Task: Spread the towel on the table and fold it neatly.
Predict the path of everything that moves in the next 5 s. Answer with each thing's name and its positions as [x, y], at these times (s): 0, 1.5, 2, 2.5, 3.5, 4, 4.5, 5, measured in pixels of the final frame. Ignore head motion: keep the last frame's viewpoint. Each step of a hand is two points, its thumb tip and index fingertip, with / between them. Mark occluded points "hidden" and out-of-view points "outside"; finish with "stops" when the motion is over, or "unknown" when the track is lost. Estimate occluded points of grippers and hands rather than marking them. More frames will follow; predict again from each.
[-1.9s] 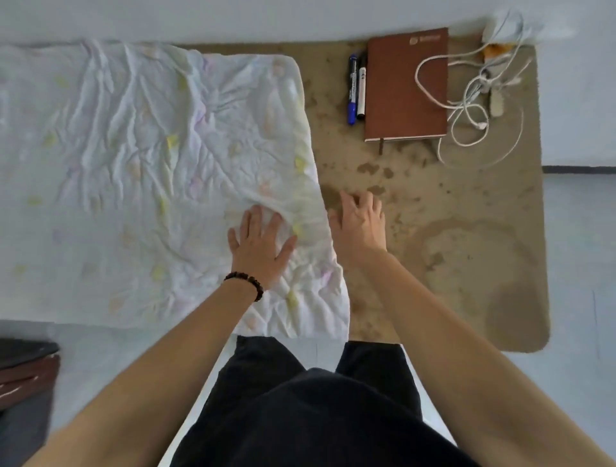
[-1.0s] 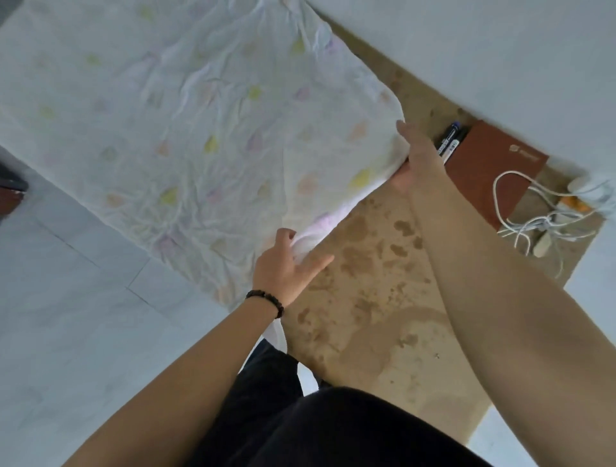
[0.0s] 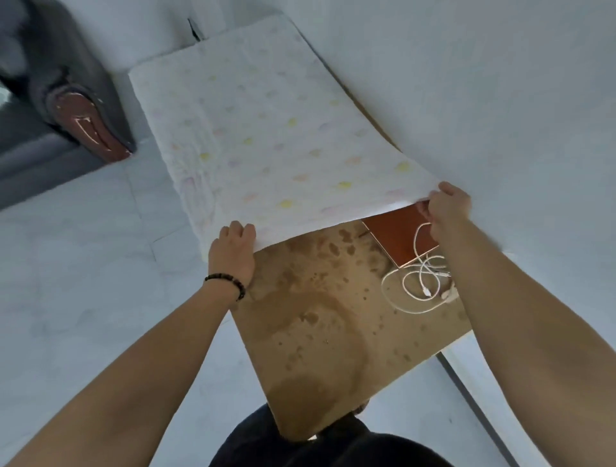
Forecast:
white towel with pastel stripes and hearts: [269, 140] [288, 160] [291, 159] [303, 176] [309, 189] [304, 182] [295, 163] [245, 177]
left hand: [237, 252]/[247, 236] [237, 300]/[233, 288] [240, 349]/[255, 332] [285, 372]/[287, 357] [293, 353]/[296, 361] [285, 369]/[280, 365] [238, 377]/[235, 369] [181, 340]/[182, 337]
right hand: [430, 199]/[437, 185] [396, 215]/[398, 211] [448, 221]/[447, 199] [480, 254]/[474, 240] [436, 259]/[439, 270] [424, 248]/[423, 250] [441, 225]/[443, 217] [424, 211]/[427, 203]

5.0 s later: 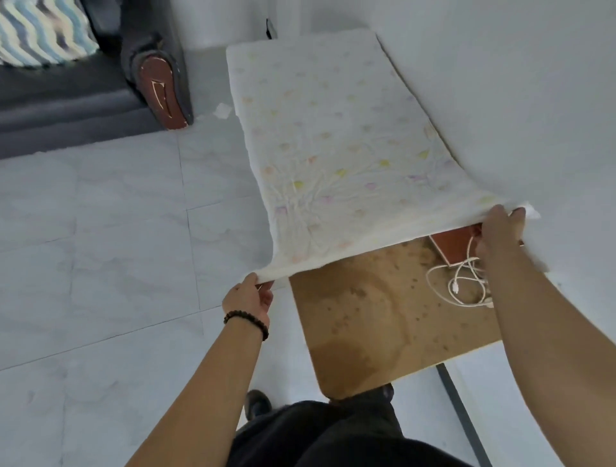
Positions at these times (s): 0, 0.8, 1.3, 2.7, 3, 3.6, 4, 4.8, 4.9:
white towel with pastel stripes and hearts: [342, 149] [323, 128] [315, 113] [317, 115] [322, 125] [328, 121] [330, 126] [321, 122] [321, 122]
left hand: [260, 275]/[258, 275] [239, 172]/[240, 170] [240, 114]/[244, 116] [360, 71]/[363, 69] [390, 75]/[386, 73] [392, 59]/[389, 55] [393, 59]/[390, 61] [376, 97]/[383, 85] [377, 97]/[383, 86]
right hand: [497, 211]/[499, 206] [466, 157]/[498, 156] [428, 105]/[449, 96] [409, 119]/[415, 120] [408, 132]/[418, 139] [441, 124]/[445, 135] [437, 124]/[445, 142] [377, 124]/[399, 127] [383, 131]/[407, 136]

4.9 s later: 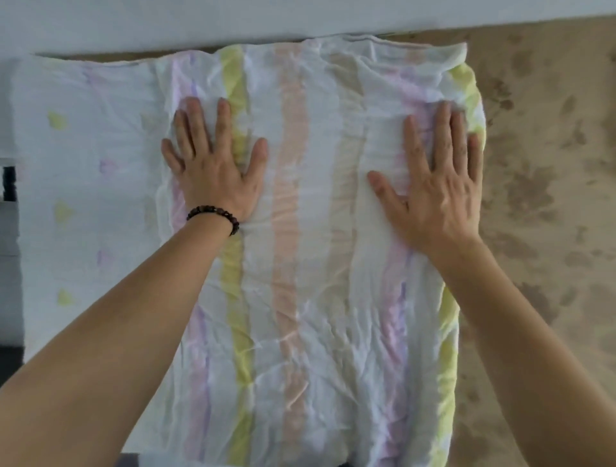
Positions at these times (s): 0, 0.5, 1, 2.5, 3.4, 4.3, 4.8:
white towel with pastel stripes and hearts: [255, 255] [255, 255] [255, 255] [234, 337] [219, 285] [176, 270] [134, 292]
left hand: [260, 142]/[220, 105] [221, 211]/[198, 167] [234, 414]/[210, 369] outside [13, 354]/[33, 341] outside outside
right hand: [376, 173]/[412, 119] [361, 273]/[388, 228] [339, 428]/[383, 391] outside [59, 346]/[64, 305] [45, 328]/[64, 290] outside

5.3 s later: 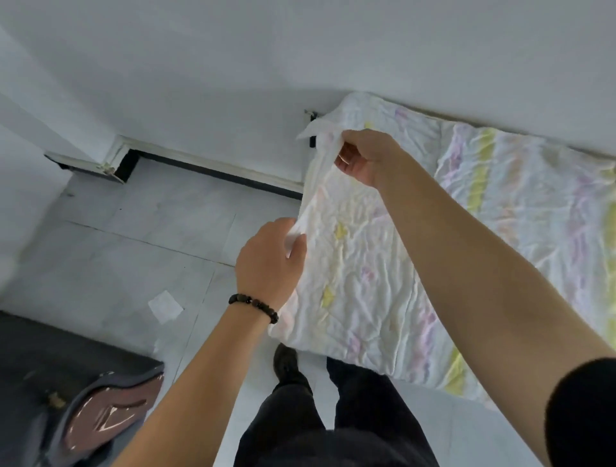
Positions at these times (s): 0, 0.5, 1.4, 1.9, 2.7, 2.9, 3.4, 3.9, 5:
white towel with pastel stripes and hearts: [424, 255] [491, 283] [536, 266] [539, 271] [530, 268] [512, 264] [519, 257] [510, 264] [477, 266]
left hand: [299, 231]/[294, 220] [452, 307]/[452, 286] outside/[607, 371] outside/[613, 391] [509, 229]/[498, 217] [457, 161]/[431, 151] [455, 97]/[454, 98] [495, 139]/[485, 127] [492, 167]/[483, 149]
right hand: [340, 140]/[339, 133] [496, 188]/[487, 171] [613, 254]/[607, 245] outside/[614, 254] [583, 237]/[575, 220] [545, 215]/[541, 201] [596, 158]/[582, 167] outside/[592, 177] [556, 176]/[564, 161]

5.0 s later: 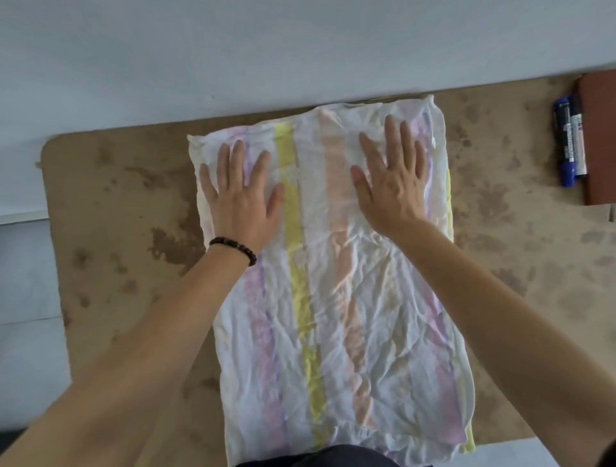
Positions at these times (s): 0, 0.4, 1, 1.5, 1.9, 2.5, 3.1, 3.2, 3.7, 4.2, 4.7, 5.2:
white towel with pastel stripes and hearts: [332, 279] [332, 279] [332, 279] [332, 279] [332, 279] [339, 383] [353, 435] [353, 435] [352, 455] outside outside [357, 418]
left hand: [276, 185]/[260, 157] [276, 184]/[249, 145] [271, 222]/[248, 183] [286, 389]/[259, 353] [303, 434]/[273, 399] [305, 448]/[274, 408] outside/[293, 451] outside outside/[288, 461] outside outside outside
right hand: [361, 167]/[371, 135] [363, 173]/[382, 134] [379, 296]/[401, 256] [397, 399]/[422, 355] [382, 425]/[395, 381] outside [416, 452]/[424, 435] [419, 442]/[449, 420] outside/[404, 456] outside outside [477, 443]/[470, 437]

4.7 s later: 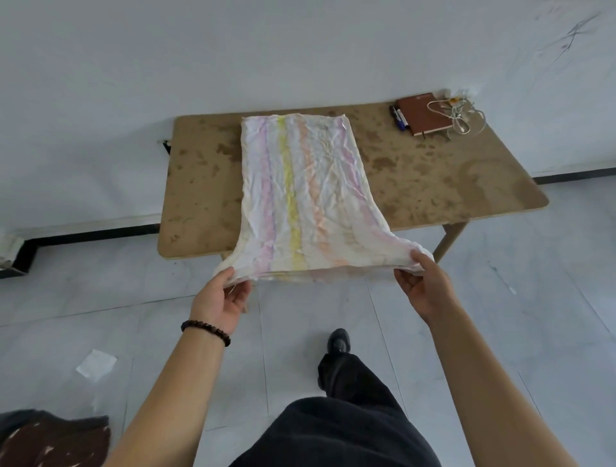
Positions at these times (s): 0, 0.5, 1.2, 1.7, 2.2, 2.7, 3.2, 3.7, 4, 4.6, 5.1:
white towel with pastel stripes and hearts: [306, 197] [310, 164] [303, 167] [303, 167] [303, 167] [303, 167] [303, 167] [298, 166] [289, 169] [301, 161] [300, 159]
left hand: [236, 270]/[237, 269] [246, 188]/[249, 184] [281, 172]/[265, 163] [282, 183]/[268, 170] [288, 213]/[276, 197] [273, 185]/[260, 175] [285, 234]/[281, 225] [265, 216]/[263, 213] [254, 191]/[250, 197] [268, 127]/[247, 132] [282, 139]/[275, 129]
right hand: [410, 253]/[407, 252] [366, 177]/[364, 180] [348, 161]/[354, 160] [337, 191]/[348, 175] [320, 180]/[331, 163] [333, 215]/[343, 196] [341, 231]/[345, 211] [347, 214]/[342, 209] [345, 192]/[345, 199] [345, 132]/[352, 140] [318, 140]/[323, 131]

